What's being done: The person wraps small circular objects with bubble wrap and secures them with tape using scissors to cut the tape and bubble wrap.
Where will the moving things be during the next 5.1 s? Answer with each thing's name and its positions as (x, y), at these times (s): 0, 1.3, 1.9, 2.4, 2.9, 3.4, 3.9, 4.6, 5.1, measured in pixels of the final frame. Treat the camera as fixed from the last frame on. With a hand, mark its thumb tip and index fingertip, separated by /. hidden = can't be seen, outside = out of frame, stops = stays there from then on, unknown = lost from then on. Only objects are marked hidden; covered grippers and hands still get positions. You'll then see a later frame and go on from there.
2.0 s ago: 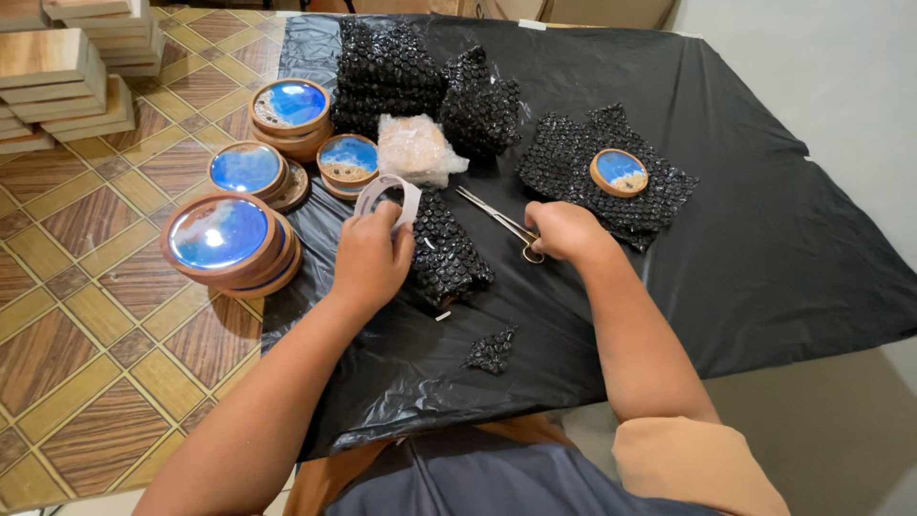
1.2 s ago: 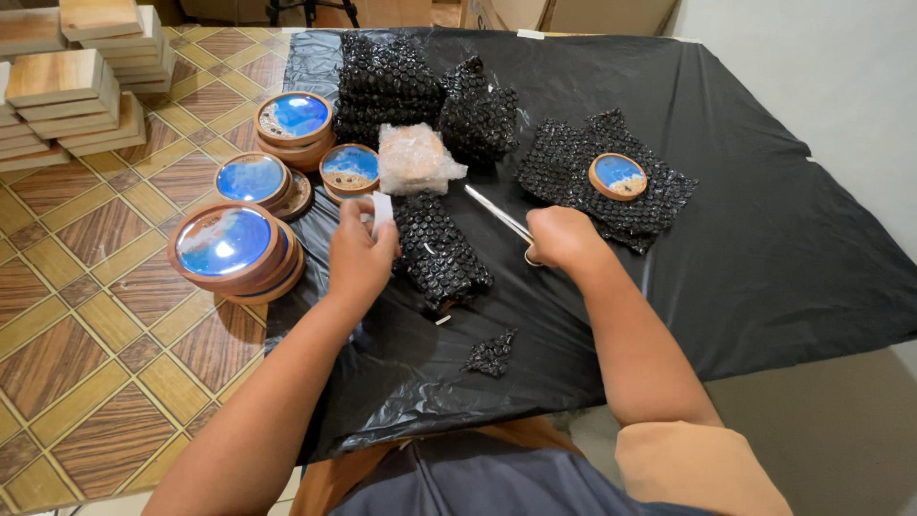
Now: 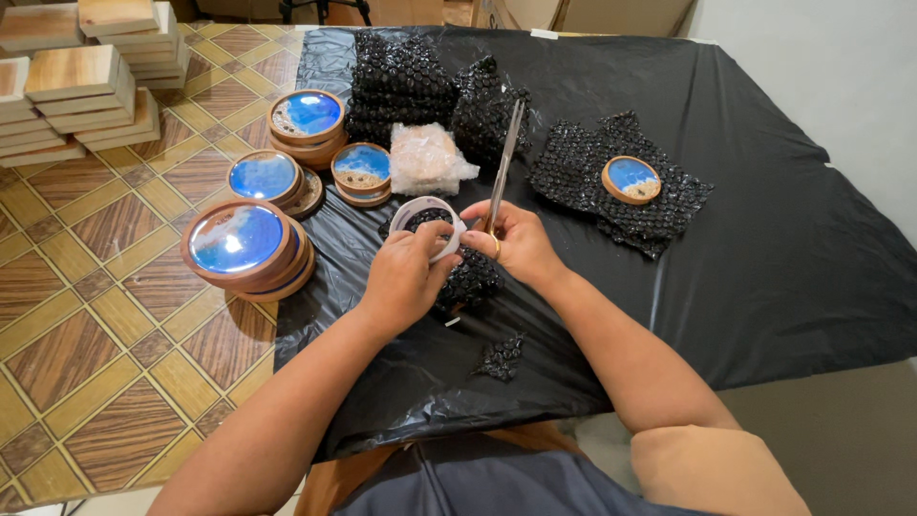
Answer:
roll of clear tape: (426, 229) (441, 247) (410, 226) (416, 230) (404, 237) stops
gold-handled metal scissors: (500, 183) (502, 194) (481, 202) (461, 219) (459, 228) (465, 241) stops
left hand: (457, 257)/(450, 231) (459, 252)/(448, 230) (421, 222)/(421, 213) (427, 228)/(427, 221) (413, 214)/(421, 213) (409, 209)/(417, 212) (414, 213)/(419, 221) stops
right hand: (461, 237)/(465, 215) (466, 241)/(468, 235) (468, 250)/(465, 224) (460, 260)/(464, 239) (468, 276)/(478, 246) (472, 289)/(491, 257) (472, 291)/(494, 261) (472, 281)/(494, 256) (472, 275)/(497, 257)

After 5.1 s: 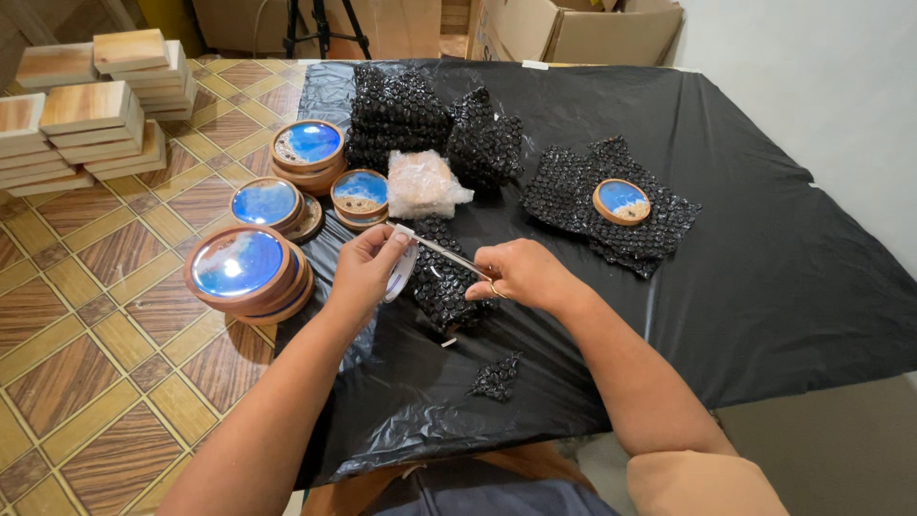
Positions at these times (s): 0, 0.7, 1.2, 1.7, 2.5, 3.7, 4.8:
roll of clear tape: (398, 264) (360, 257) (335, 253) stops
gold-handled metal scissors: (457, 259) (465, 240) (455, 247) (451, 246) (455, 248) (499, 239) (508, 255)
small white strip of tape: hidden hidden (403, 217) (399, 219) (400, 236) (400, 225) (449, 250)
left hand: (407, 236)/(410, 244) (376, 247)/(368, 240) (373, 257)/(365, 206) (367, 233)/(369, 207) (387, 232)/(390, 224) (391, 239)/(397, 224) (435, 271)/(448, 243)
right hand: (467, 297)/(492, 279) (470, 276)/(497, 261) (464, 281)/(490, 265) (460, 276)/(489, 262) (466, 262)/(493, 246) (508, 287)/(538, 253) (454, 248)/(454, 238)

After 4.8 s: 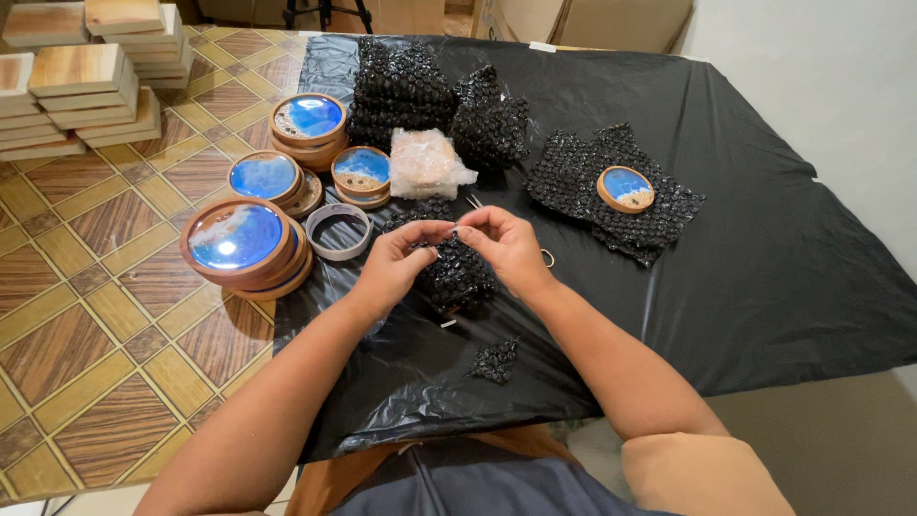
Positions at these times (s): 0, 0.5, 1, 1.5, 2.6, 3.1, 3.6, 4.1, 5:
black bubble-wrapped package: (449, 261) (443, 260) (451, 272) (445, 271) (436, 281) (433, 280) (440, 277) (445, 272) (440, 225)
small white strip of tape: (453, 231) (464, 188) (490, 187) hidden (451, 196) (464, 191) (465, 191) hidden hidden
left hand: (439, 251)/(453, 223) (421, 248)/(425, 241) (430, 256)/(434, 244) (425, 252)/(409, 250) (425, 256)/(433, 231) (430, 256)/(435, 235) (436, 245)/(432, 236) (434, 243)/(428, 222) (409, 219)/(396, 209)
right hand: (458, 229)/(459, 219) (454, 259)/(471, 195) (462, 247)/(492, 191) (462, 250)/(483, 188) (454, 256)/(460, 197) (450, 250)/(470, 191) (451, 246)/(471, 191) (459, 235)/(478, 183) (465, 232)/(486, 186)

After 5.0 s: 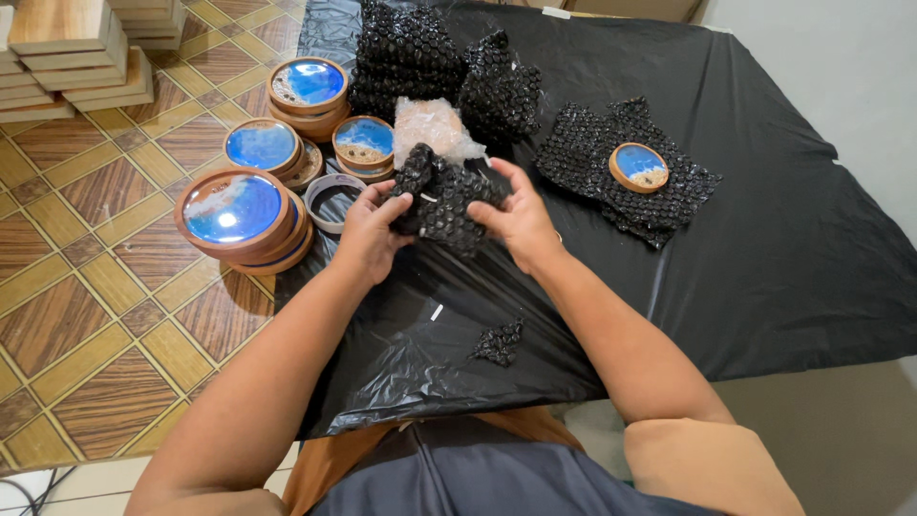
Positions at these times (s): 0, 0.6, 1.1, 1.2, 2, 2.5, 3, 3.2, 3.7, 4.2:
black bubble-wrapped package: (444, 201) (439, 196) (437, 196) (437, 196) (434, 193) (435, 198) (435, 201) (439, 204) (441, 210) (466, 208)
small white strip of tape: hidden (490, 148) (484, 150) (488, 148) (498, 142) (501, 136) (477, 156) (472, 164) (477, 166) (501, 137)
left hand: (412, 193)/(398, 182) (404, 195)/(405, 197) (411, 195)/(404, 185) (410, 195)/(404, 186) (404, 187)/(405, 188) (401, 189)/(403, 187) (414, 195)/(409, 186) (420, 196)/(417, 185) (405, 190)/(402, 175) (431, 183)/(424, 163)
right hand: (470, 208)/(493, 160) (491, 209)/(497, 153) (485, 202)/(491, 152) (479, 206)/(492, 149) (498, 188)/(508, 150) (475, 213)/(508, 144) (473, 215)/(488, 156) (469, 217)/(481, 163) (476, 222)/(484, 163) (509, 215)/(500, 139)

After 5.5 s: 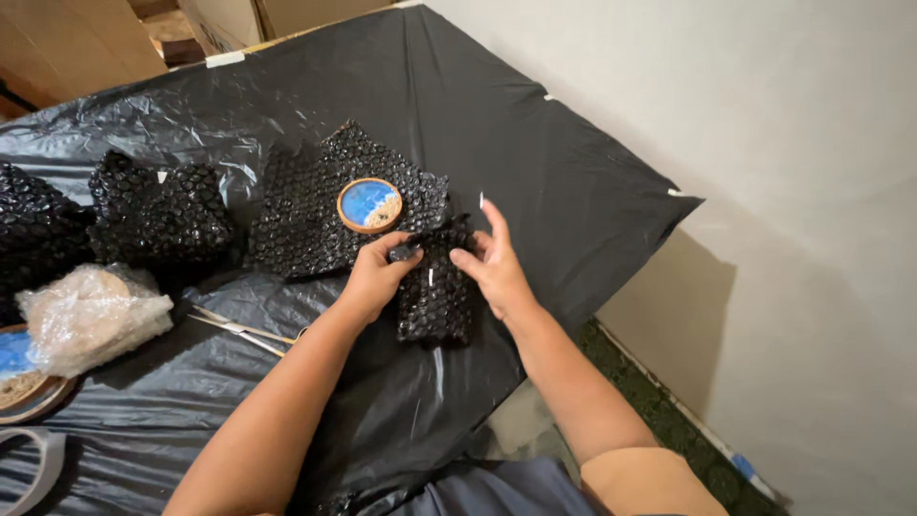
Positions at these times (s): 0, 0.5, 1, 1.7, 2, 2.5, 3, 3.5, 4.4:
small white strip of tape: (481, 199) (468, 193) (467, 192) (455, 213) (454, 215) (455, 253) (442, 268) stops
left hand: (424, 253)/(420, 241) (436, 253)/(433, 233) (432, 255)/(431, 237) (425, 257)/(438, 243) (417, 234)/(433, 239) (436, 258)/(437, 246) stops
right hand: (452, 255)/(484, 204) (457, 255)/(474, 196) (458, 253)/(474, 196) (451, 258)/(461, 212) (451, 256)/(460, 213) (459, 249)/(460, 247) (441, 259)/(450, 259) (438, 261)/(445, 258) (444, 263)/(452, 246)

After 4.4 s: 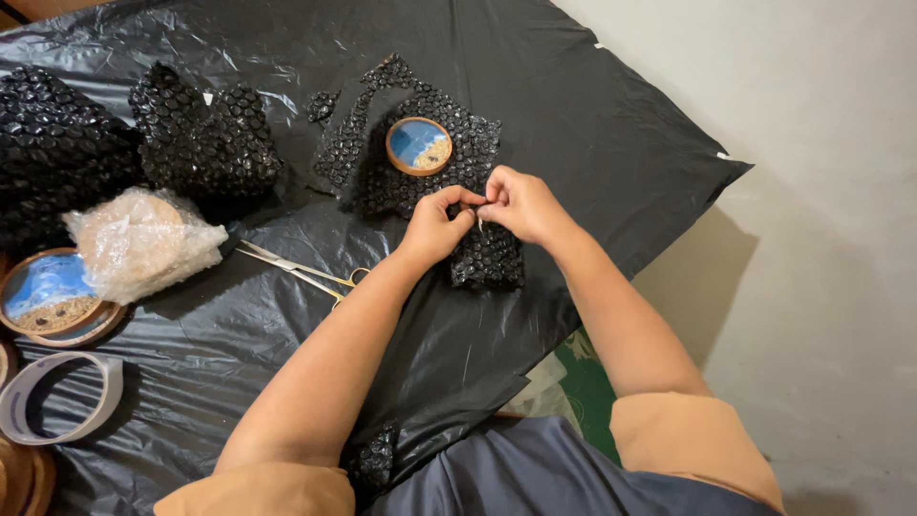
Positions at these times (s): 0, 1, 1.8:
black bubble-wrapped package: (486, 247) (490, 236) (297, 296)
small white strip of tape: (480, 222) (481, 220) (271, 298)
left hand: (471, 214)/(484, 201) (478, 195)/(467, 170) (244, 299)/(217, 276)
right hand: (482, 216)/(493, 199) (502, 212)/(504, 178) (336, 273)/(323, 263)

